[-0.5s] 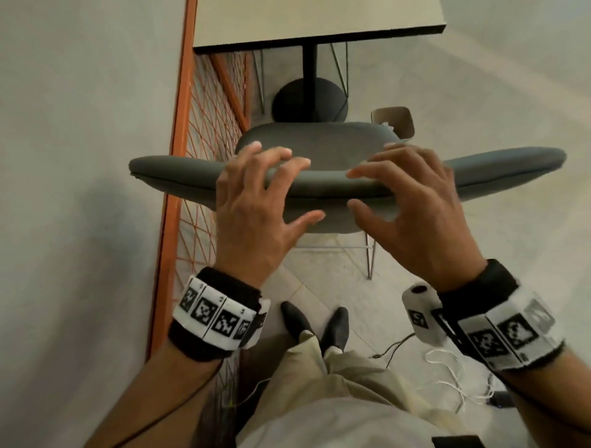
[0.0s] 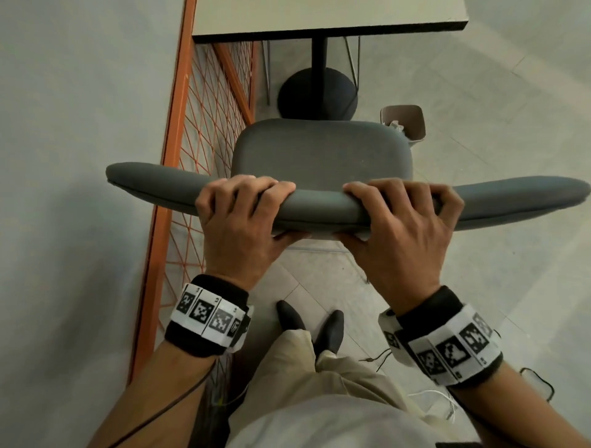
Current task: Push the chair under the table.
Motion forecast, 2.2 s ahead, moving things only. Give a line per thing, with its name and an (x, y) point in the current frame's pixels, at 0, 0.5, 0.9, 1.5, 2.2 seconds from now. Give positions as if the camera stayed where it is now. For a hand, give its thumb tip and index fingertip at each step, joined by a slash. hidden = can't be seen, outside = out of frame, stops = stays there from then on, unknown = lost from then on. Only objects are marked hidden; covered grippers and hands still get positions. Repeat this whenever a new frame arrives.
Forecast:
gray padded chair: (320, 196) (314, 116) (314, 43) outside outside
left hand: (309, 223)/(281, 184) (302, 141)/(273, 104) (310, 63)/(284, 27) outside outside
right hand: (339, 220)/(355, 187) (331, 130)/(344, 107) (332, 47)/(348, 29) outside outside

